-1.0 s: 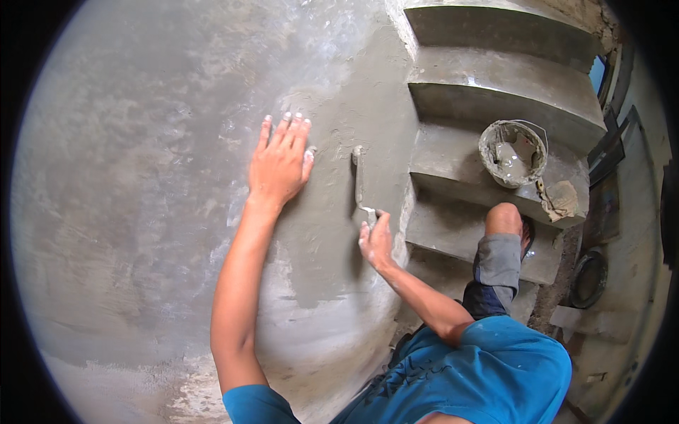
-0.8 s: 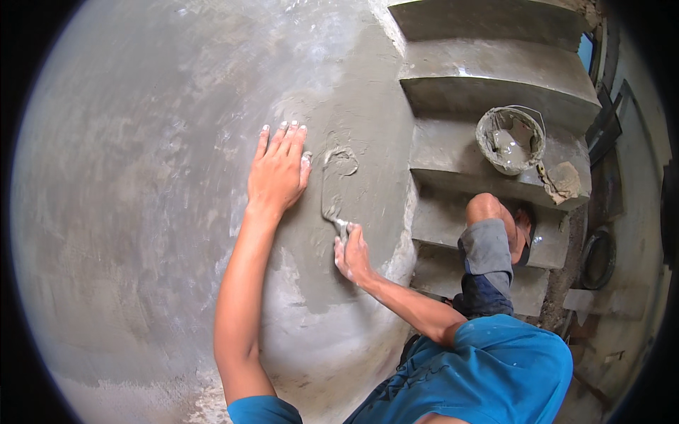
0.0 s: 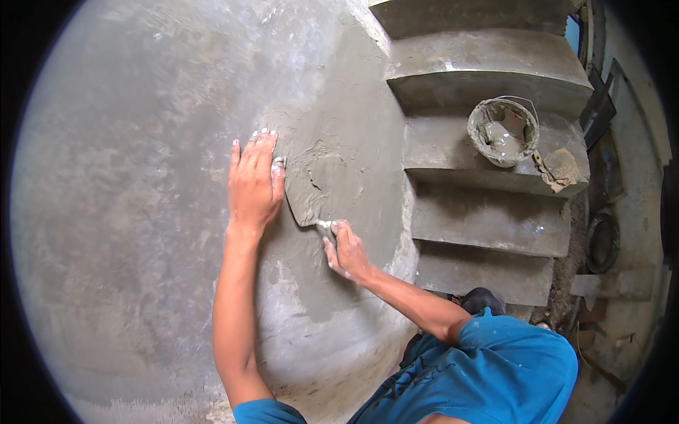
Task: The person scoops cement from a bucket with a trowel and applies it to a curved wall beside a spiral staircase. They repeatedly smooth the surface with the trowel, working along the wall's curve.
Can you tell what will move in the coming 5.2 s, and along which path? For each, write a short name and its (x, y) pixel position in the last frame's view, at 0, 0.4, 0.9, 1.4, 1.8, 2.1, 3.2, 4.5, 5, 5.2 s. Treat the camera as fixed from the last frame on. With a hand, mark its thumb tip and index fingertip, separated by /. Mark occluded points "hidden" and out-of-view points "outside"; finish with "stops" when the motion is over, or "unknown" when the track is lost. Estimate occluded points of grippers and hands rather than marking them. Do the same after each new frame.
cement-covered metal trowel: (307, 201) (361, 185) (310, 193) (317, 179) (336, 153) (319, 174) (369, 198) (367, 194) (318, 270) (353, 242)
left hand: (277, 165)/(273, 134) (274, 168)/(272, 139) (274, 165)/(272, 132) (272, 164)/(269, 130) (267, 163)/(262, 131) (267, 158)/(262, 127) (272, 165)/(270, 132) (273, 179)/(269, 147) (253, 187)/(246, 152) (258, 189)/(251, 155)
right hand: (327, 238)/(336, 224) (358, 213)/(369, 207) (330, 230)/(343, 215) (333, 220)/(345, 205) (356, 188)/(363, 176) (353, 201)/(358, 185) (369, 224)/(381, 214) (372, 223)/(379, 218) (351, 269)/(354, 260) (368, 256)/(371, 252)

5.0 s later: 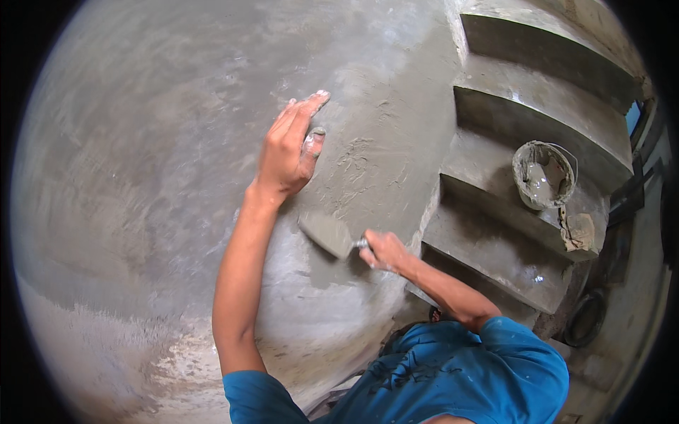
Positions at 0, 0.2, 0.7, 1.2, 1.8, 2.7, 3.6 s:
cement-covered metal trowel: (332, 236) (373, 222) (371, 190) (332, 255) (346, 273) (545, 180) (550, 182)
left hand: (317, 131)/(322, 95) (321, 134)/(325, 100) (325, 134)/(328, 99) (330, 140)/(336, 104) (323, 140)/(329, 103) (404, 311)/(403, 308) (379, 329)/(381, 328)
right hand: (364, 247)/(370, 239) (383, 240)/(387, 238) (369, 219)/(373, 219) (355, 263)/(362, 257) (376, 279)/(382, 272) (558, 185)/(560, 187) (564, 200)/(569, 193)

